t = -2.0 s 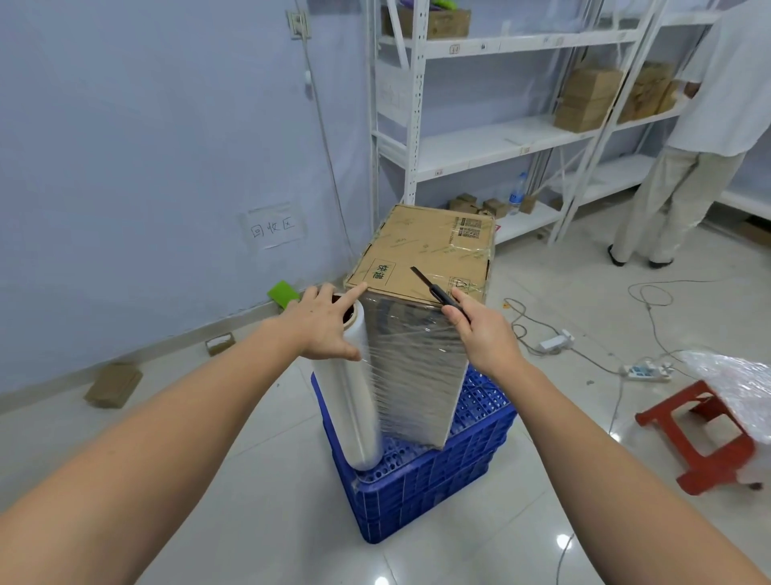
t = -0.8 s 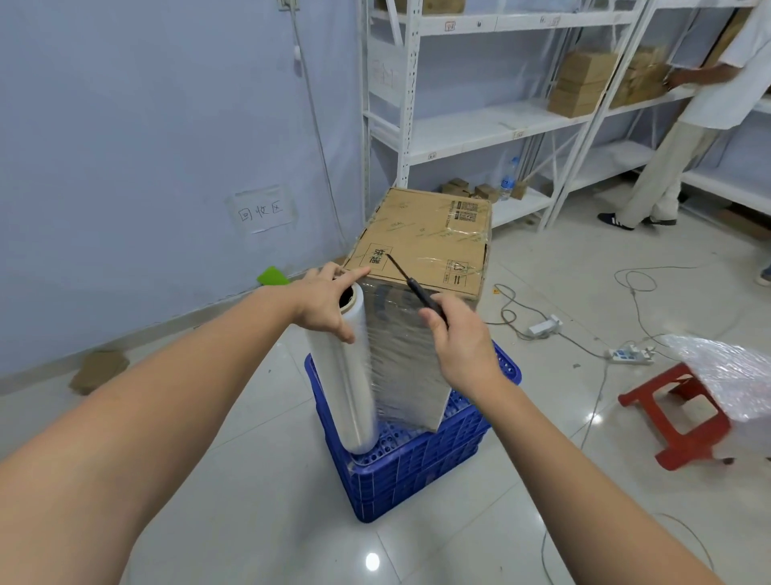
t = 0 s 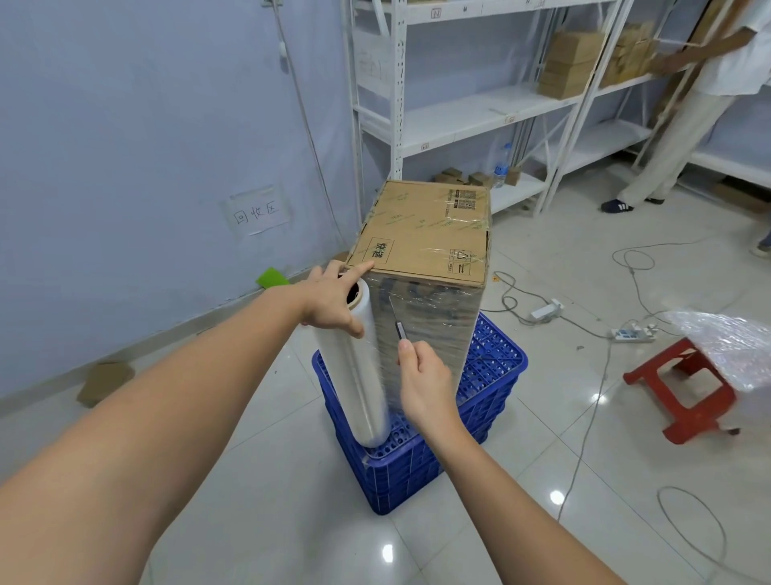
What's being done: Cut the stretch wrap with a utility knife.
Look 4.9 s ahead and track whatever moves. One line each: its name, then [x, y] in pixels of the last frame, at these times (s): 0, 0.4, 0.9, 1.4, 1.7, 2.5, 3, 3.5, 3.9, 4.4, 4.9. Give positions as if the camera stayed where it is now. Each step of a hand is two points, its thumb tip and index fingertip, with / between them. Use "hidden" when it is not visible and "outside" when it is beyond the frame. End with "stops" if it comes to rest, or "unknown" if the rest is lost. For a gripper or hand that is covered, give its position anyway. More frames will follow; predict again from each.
black utility knife: [401, 333] [396, 340] [405, 326] [418, 323] [414, 323] [405, 323] [387, 324] stops
left hand: [362, 336]/[374, 261] [362, 334]/[371, 261] [389, 307]/[383, 264] [379, 308]/[381, 295] [380, 313]/[380, 305] [383, 305]/[375, 303] stops
right hand: [406, 339]/[401, 369] [399, 344]/[397, 372] [408, 332]/[400, 358] [419, 331]/[410, 356] [415, 331]/[407, 355] [406, 331]/[397, 355] [390, 330]/[382, 353] [385, 325]/[378, 351] [385, 323]/[377, 347] [384, 329]/[378, 354] [385, 329]/[378, 354]

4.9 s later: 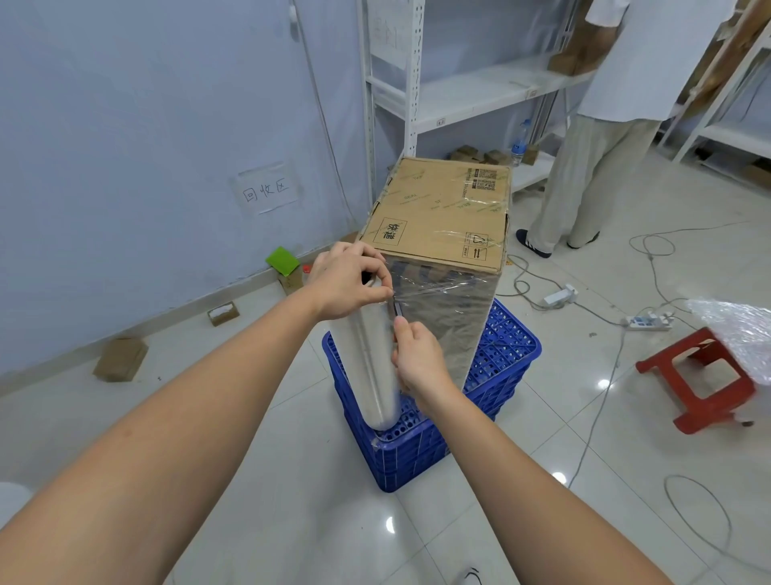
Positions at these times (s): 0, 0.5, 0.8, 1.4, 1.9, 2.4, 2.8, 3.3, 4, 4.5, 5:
roll of clear stretch wrap: [367, 351] [367, 351] [366, 351] [365, 351] [362, 350] [361, 350] [361, 348] [360, 349] [364, 349] [348, 350] [342, 348]
black utility knife: [398, 310] [399, 317] [403, 341] [400, 329] [393, 335] [389, 326] [390, 329] [397, 350] [399, 353] [385, 354] [382, 360]
left hand: [393, 292]/[390, 290] [394, 293]/[389, 292] [391, 293]/[387, 292] [386, 312]/[378, 302] [381, 307]/[373, 303] [380, 306]/[373, 303] [381, 306]/[373, 304] [379, 306]/[372, 304] [385, 306]/[378, 302] [347, 302]/[352, 258] [352, 299]/[347, 301]
right hand: [401, 316]/[393, 341] [400, 321]/[392, 345] [405, 347]/[398, 374] [402, 335]/[393, 360] [396, 342]/[389, 367] [392, 331]/[383, 356] [391, 334]/[384, 358] [399, 357]/[393, 383] [402, 359]/[396, 384] [388, 360]/[383, 385] [383, 368]/[382, 394]

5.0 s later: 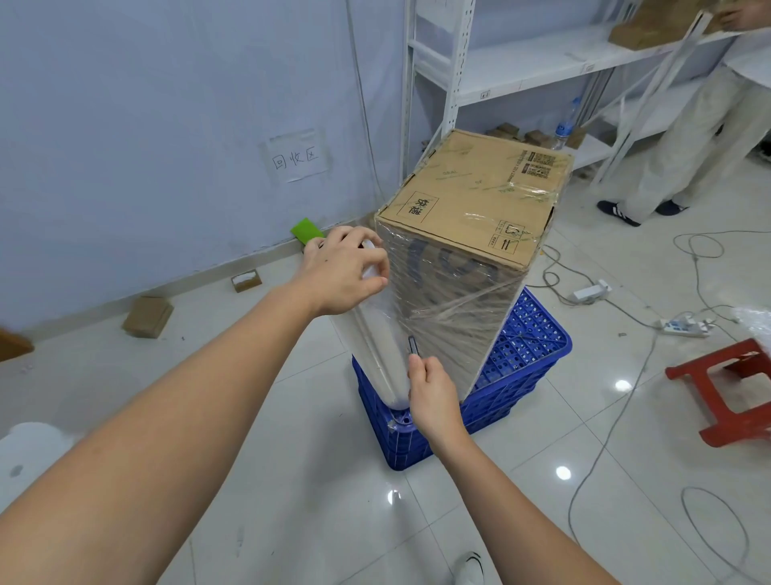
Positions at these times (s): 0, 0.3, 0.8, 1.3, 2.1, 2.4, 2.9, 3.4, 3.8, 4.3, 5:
roll of clear stretch wrap: [373, 329] [373, 330] [366, 330] [363, 332] [351, 334] [355, 335] [354, 334] [343, 336] stops
black utility knife: [413, 346] [408, 321] [402, 321] [406, 329] [401, 361] [394, 339] [403, 359] [406, 379] [404, 376] [401, 364] [409, 380]
left hand: [387, 279]/[383, 280] [386, 277]/[383, 279] [377, 278]/[374, 280] [371, 281]/[369, 283] [351, 284]/[349, 286] [359, 285]/[357, 286] [354, 283]/[351, 284] [333, 288]/[334, 290] [334, 288]/[335, 290] [336, 287]/[337, 288] [329, 287]/[331, 287]
right hand: [414, 355]/[411, 381] [409, 328]/[405, 352] [403, 327]/[396, 349] [408, 335]/[402, 359] [403, 369]/[404, 394] [396, 345]/[394, 368] [405, 367]/[403, 390] [407, 387]/[409, 409] [404, 384]/[406, 405] [403, 373]/[403, 391] [410, 387]/[413, 408]

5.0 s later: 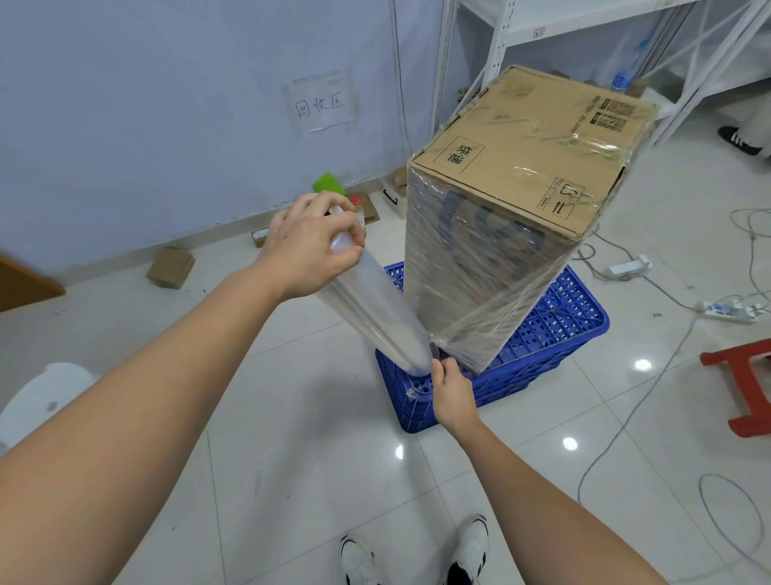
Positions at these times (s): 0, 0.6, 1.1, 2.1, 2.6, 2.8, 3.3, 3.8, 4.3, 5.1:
roll of clear stretch wrap: [370, 299] [368, 302] [356, 306] [361, 305] [363, 306] [365, 307] [358, 310] stops
black utility knife: [435, 352] [438, 359] [436, 361] [442, 356] [456, 372] [449, 359] [448, 382] [437, 356] [449, 380] [453, 376]
left hand: [357, 248]/[359, 248] [360, 268]/[345, 249] [338, 268]/[330, 251] [345, 268]/[337, 251] [347, 269]/[340, 253] [352, 270]/[344, 253] [341, 274]/[335, 260] [338, 275]/[331, 262] [334, 270]/[328, 256] [332, 268]/[327, 258]
right hand: [436, 360]/[437, 382] [439, 367]/[440, 388] [438, 370]/[441, 389] [444, 363]/[444, 383] [455, 377]/[457, 395] [452, 365]/[449, 387] [442, 386]/[445, 406] [435, 361]/[436, 378] [443, 387]/[447, 398] [449, 383]/[454, 393]

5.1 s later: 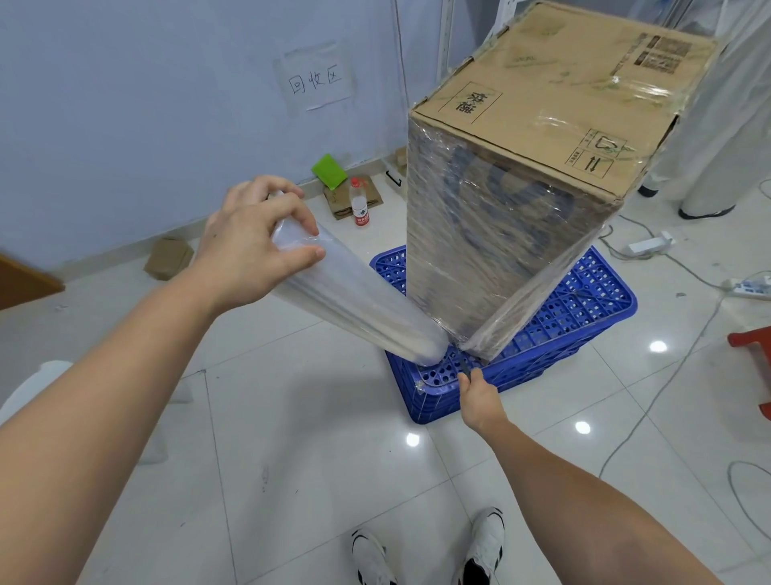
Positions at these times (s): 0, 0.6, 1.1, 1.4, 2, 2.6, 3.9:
black utility knife: [466, 368] [473, 384] [459, 367] [464, 368] [477, 398] [459, 361] [446, 369]
left hand: [322, 247]/[316, 235] [315, 249]/[310, 235] [317, 253]/[309, 229] [322, 252]/[314, 239] [325, 249]/[317, 233] [325, 251]/[318, 234] [332, 276]/[327, 226]
right hand: [463, 375]/[468, 386] [470, 394]/[475, 406] [457, 374]/[463, 384] [464, 374]/[468, 386] [474, 413]/[478, 408] [463, 385]/[469, 371] [456, 356]/[455, 336]

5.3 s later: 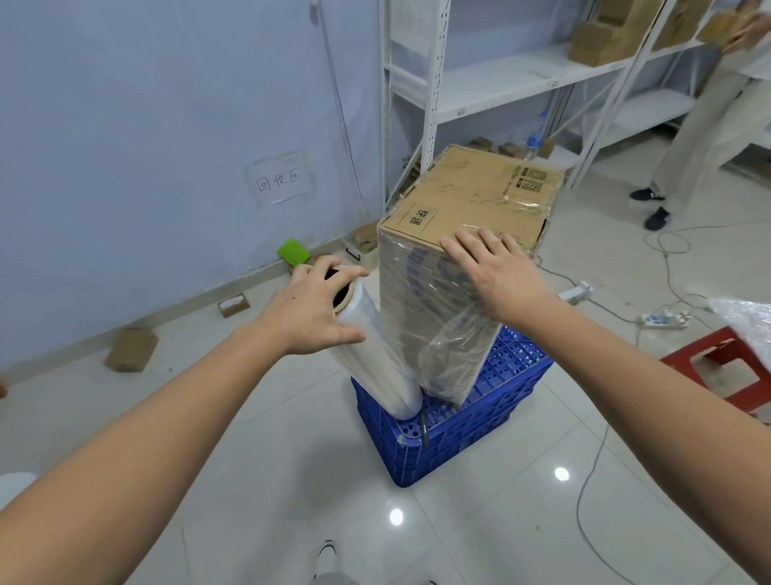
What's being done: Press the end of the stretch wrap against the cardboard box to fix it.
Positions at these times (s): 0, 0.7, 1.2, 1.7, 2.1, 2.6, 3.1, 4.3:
roll of clear stretch wrap: [375, 355] [324, 321] [328, 306] [327, 306] [328, 302] [339, 301] [348, 297] [352, 297]
left hand: [365, 336]/[366, 269] [338, 295]/[340, 235] [345, 285]/[353, 229] [342, 287]/[348, 233] [339, 281]/[347, 229] [351, 283]/[358, 229] [381, 260]/[408, 213] [386, 254]/[412, 212]
right hand: [488, 296]/[449, 235] [488, 308]/[452, 234] [482, 309]/[450, 237] [486, 311]/[461, 236] [499, 298]/[472, 227] [492, 305]/[469, 235] [489, 305]/[465, 233] [422, 438]/[419, 422]

